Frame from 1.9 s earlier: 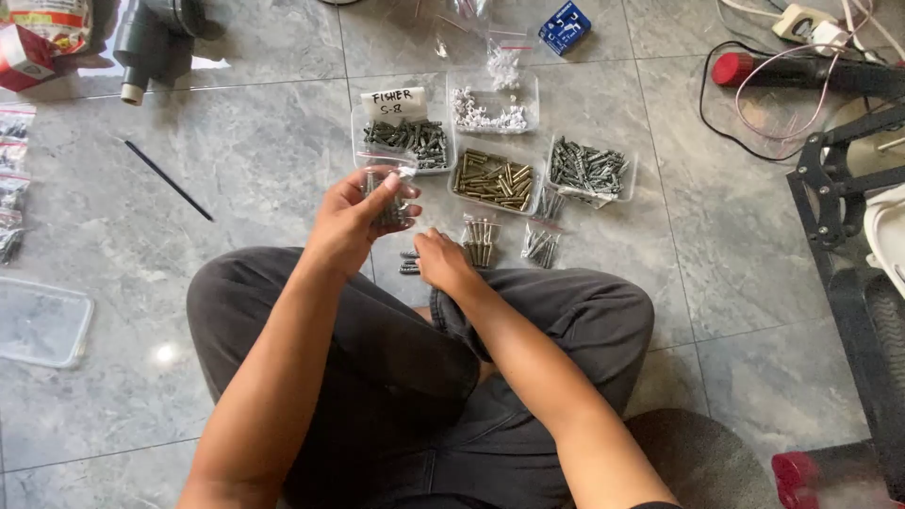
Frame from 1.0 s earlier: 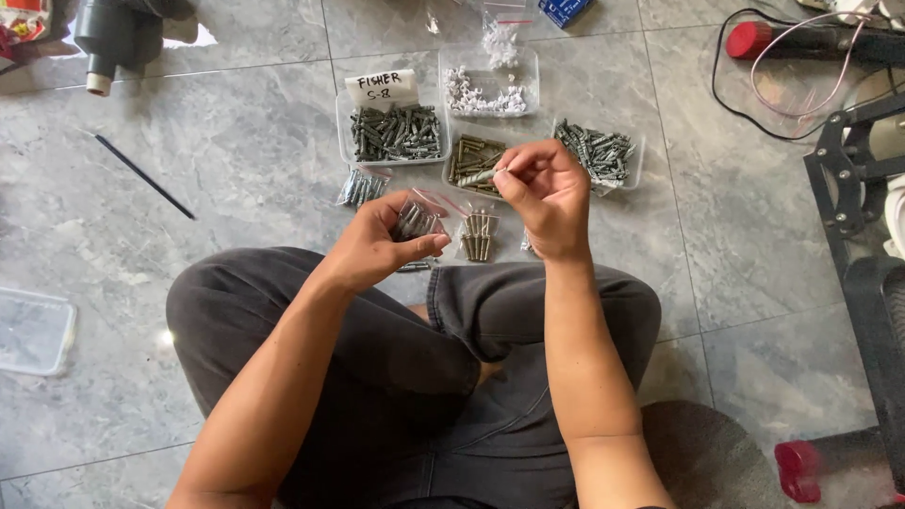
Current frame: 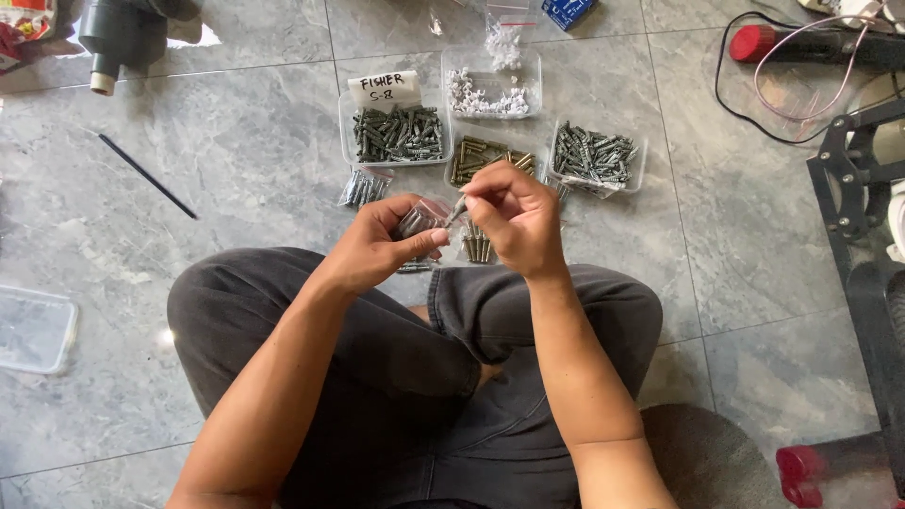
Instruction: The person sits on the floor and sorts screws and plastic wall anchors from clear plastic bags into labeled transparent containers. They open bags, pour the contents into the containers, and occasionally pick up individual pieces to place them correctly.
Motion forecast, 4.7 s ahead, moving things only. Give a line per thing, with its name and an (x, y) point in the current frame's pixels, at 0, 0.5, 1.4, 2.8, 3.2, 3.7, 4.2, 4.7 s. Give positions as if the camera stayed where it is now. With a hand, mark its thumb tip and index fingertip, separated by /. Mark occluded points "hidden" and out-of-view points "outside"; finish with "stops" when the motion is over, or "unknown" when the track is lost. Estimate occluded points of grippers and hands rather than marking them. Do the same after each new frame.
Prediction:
clear zip bag of gray wall anchors: (423, 225) (418, 225) (387, 201) (440, 244) (435, 249) (436, 255) (428, 223) (416, 213)
gray wall anchor with screw: hidden hidden hidden (462, 198) (440, 207) hidden hidden hidden
gray wall anchor with screw: hidden hidden hidden hidden hidden hidden (413, 268) (430, 243)
left hand: (446, 235)/(445, 227) (444, 213)/(444, 211) (392, 197)/(399, 177) (445, 227)/(463, 226) (414, 204)/(456, 222) (410, 206)/(456, 220) (441, 250)/(444, 198) (434, 242)/(432, 182)
right hand: (467, 201)/(469, 195) (439, 236)/(439, 212) (432, 281)/(437, 257) (482, 189)/(499, 180) (448, 200)/(462, 190) (421, 248)/(418, 226) (472, 176)/(467, 168) (424, 281)/(429, 269)

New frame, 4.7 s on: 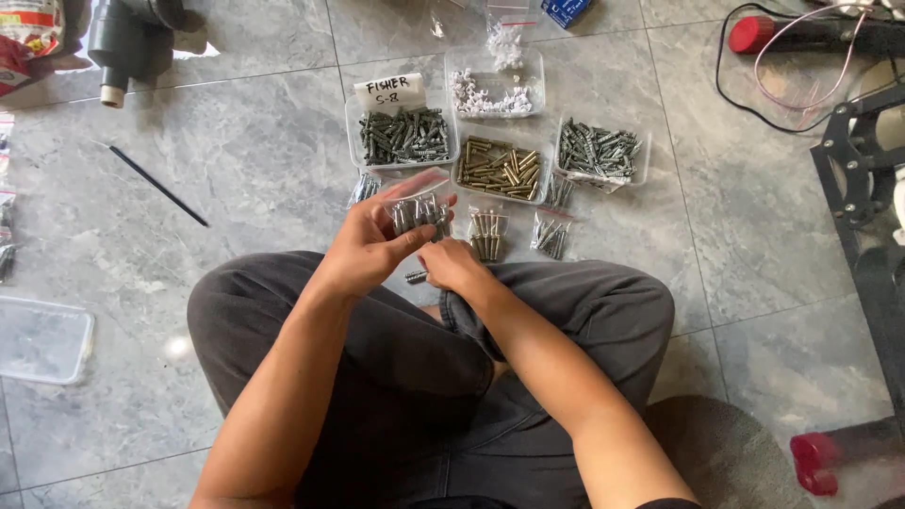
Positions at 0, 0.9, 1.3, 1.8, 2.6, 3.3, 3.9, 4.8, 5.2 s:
clear zip bag of gray wall anchors: (420, 208) (437, 235) (439, 238) (435, 241) (435, 233) (429, 232) (411, 231) (422, 228) (427, 231)
gray wall anchor with screw: (434, 237) (473, 171) (462, 189) hidden hidden hidden hidden hidden hidden
gray wall anchor with screw: (417, 277) (417, 277) (417, 277) (417, 277) (417, 277) (417, 277) (417, 277) (458, 163) (458, 190)
left hand: (438, 236)/(435, 177) (439, 216)/(467, 211) (449, 224)/(472, 224) (448, 218)/(462, 240) (445, 259)/(455, 202) (438, 249)/(444, 221) (435, 248)/(427, 225) (446, 249)/(440, 215) (447, 254)/(445, 223)
right hand: (428, 279)/(433, 267) (488, 174)/(508, 165) (470, 190)/(483, 174) (446, 211)/(445, 203) (445, 210)/(447, 200) (438, 216)/(438, 210) (439, 247)/(442, 231) (478, 163)/(480, 156) (472, 185)/(491, 174)

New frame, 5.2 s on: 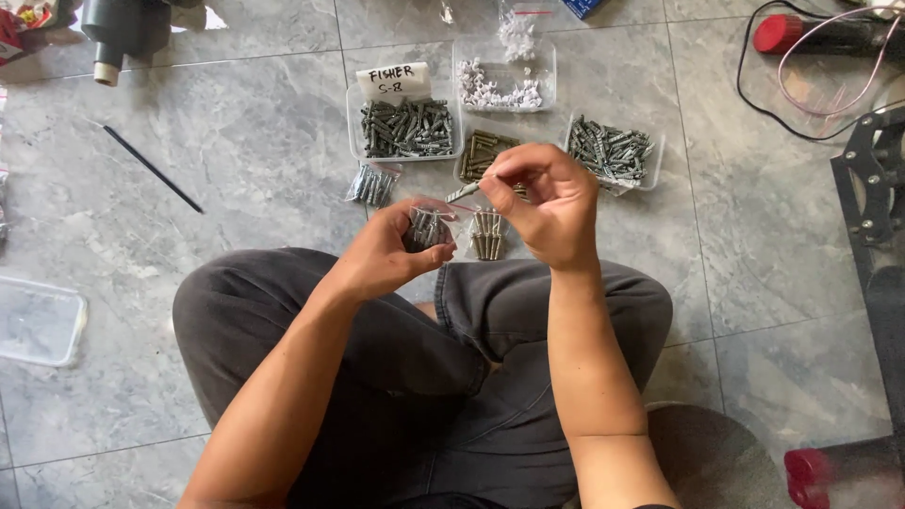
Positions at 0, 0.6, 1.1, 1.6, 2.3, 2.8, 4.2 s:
left hand: (449, 255)/(448, 222) (450, 226)/(458, 221) (454, 241)/(463, 212) (456, 266)/(456, 210) (458, 272)/(463, 227) (456, 254)/(454, 213) (429, 207)/(430, 203)
right hand: (478, 184)/(500, 174) (453, 205)/(453, 195) (450, 221)/(453, 195) (444, 214)/(448, 190) (453, 220)/(460, 205) (454, 230)/(449, 223) (449, 226)/(453, 212)

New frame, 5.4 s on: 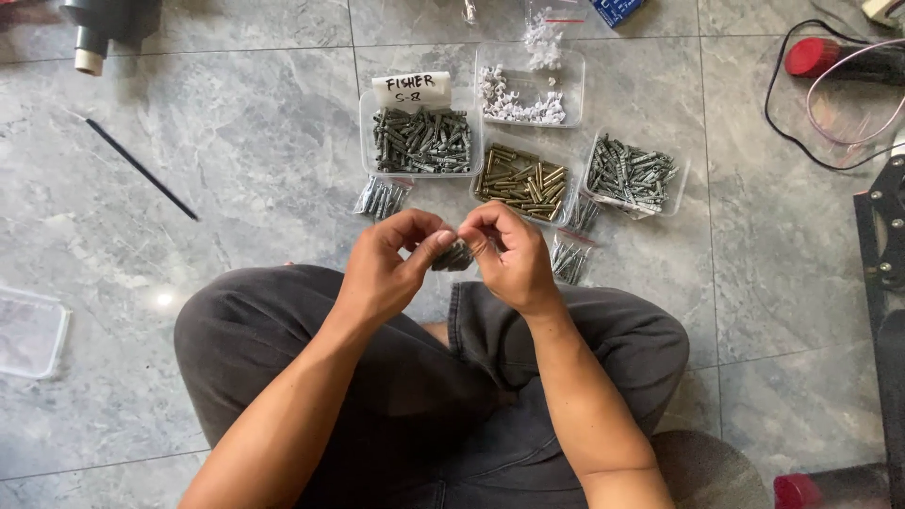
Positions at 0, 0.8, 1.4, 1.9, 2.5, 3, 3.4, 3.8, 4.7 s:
clear zip bag of gray wall anchors: (451, 252) (396, 240) (389, 257) (385, 269) stops
empty clear zip bag: (471, 13) (471, 13) (471, 13) (471, 13) (479, 41) (506, 314) (516, 492) outside outside
left hand: (451, 236)/(447, 236) (361, 244)/(360, 249) (368, 221)/(370, 219) (370, 202)/(385, 222) (401, 208)/(409, 221) (477, 300)/(490, 272) (464, 435)/(464, 424) outside (489, 505)/(480, 505)
right hand: (458, 231)/(461, 233) (403, 258)/(407, 254) (414, 254)/(408, 248) (450, 181)/(455, 175) (477, 73)/(473, 63) (486, 328)/(510, 341) (504, 494)/(519, 433) outside outside

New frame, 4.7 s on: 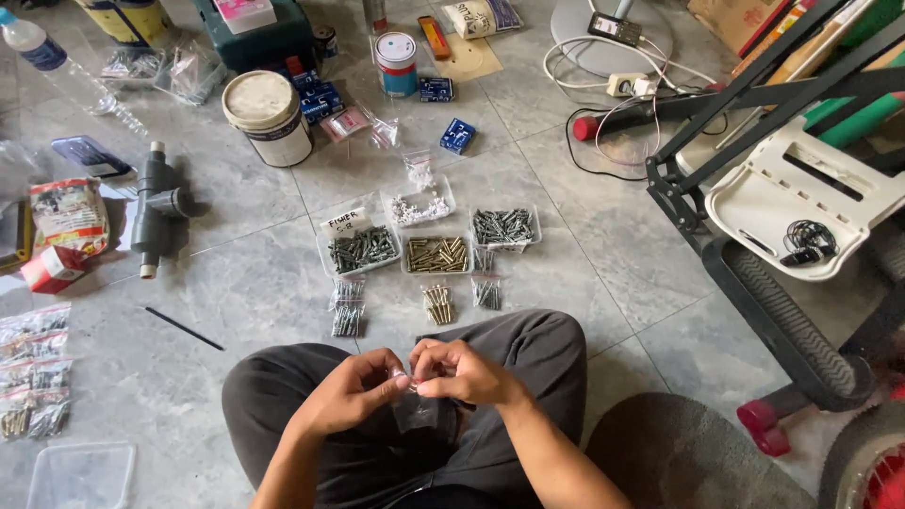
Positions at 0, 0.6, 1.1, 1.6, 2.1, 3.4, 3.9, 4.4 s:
empty clear zip bag: (414, 406) (389, 356) (381, 326) (410, 316) (410, 328) (406, 333) (403, 337) (399, 329)
left hand: (404, 385)/(400, 390) (385, 362)/(386, 332) (388, 352)/(375, 318) (390, 345)/(389, 325) (390, 334)/(392, 328) (385, 356)/(386, 323) (391, 331)/(395, 329) (398, 335)/(393, 307)
right hand: (426, 392)/(424, 389) (403, 350)/(414, 357) (397, 326)/(398, 327) (429, 313)/(426, 295) (405, 340)/(398, 331) (402, 346)/(396, 324) (395, 352)/(381, 333) (405, 349)/(387, 318)

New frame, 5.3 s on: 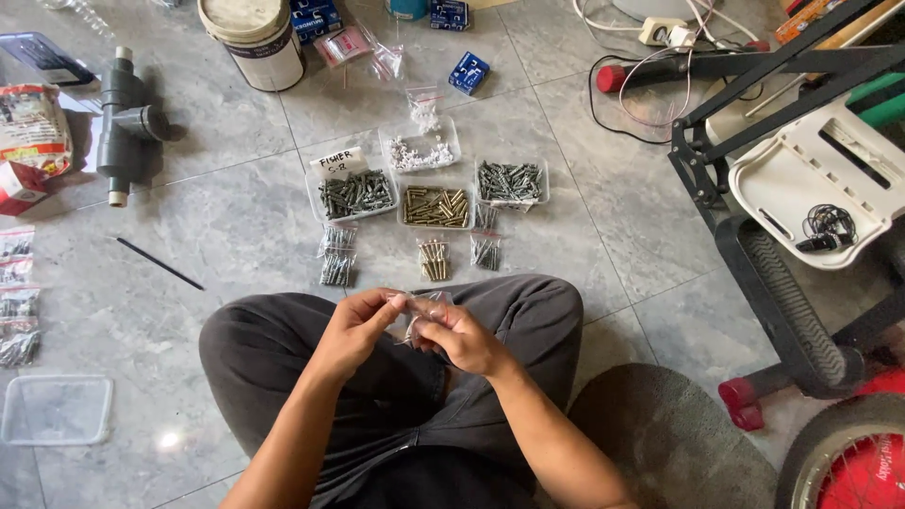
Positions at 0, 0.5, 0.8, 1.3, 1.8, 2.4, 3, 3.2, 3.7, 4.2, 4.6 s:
empty clear zip bag: (424, 315) (425, 311) (419, 314) (406, 332) (422, 317) (435, 314) (440, 328) (444, 333) (434, 313) (407, 267) (402, 280)
left hand: (405, 297)/(413, 309) (402, 297)/(404, 298) (395, 292)/(396, 302) (394, 304)/(397, 317) (383, 292)/(385, 291) (418, 325)/(414, 342) (416, 336)/(418, 325) (412, 339)/(414, 315) (398, 326)/(398, 294) (391, 280)/(377, 259) (404, 302)/(385, 284)
right hand: (417, 323)/(395, 304) (423, 322)/(406, 304) (422, 324)/(404, 311) (412, 351)/(414, 372) (422, 343)/(407, 340) (444, 339)/(442, 340) (457, 351)/(450, 306) (459, 355)/(453, 309) (447, 320)/(447, 313) (411, 285)/(414, 282) (407, 282)/(408, 285)

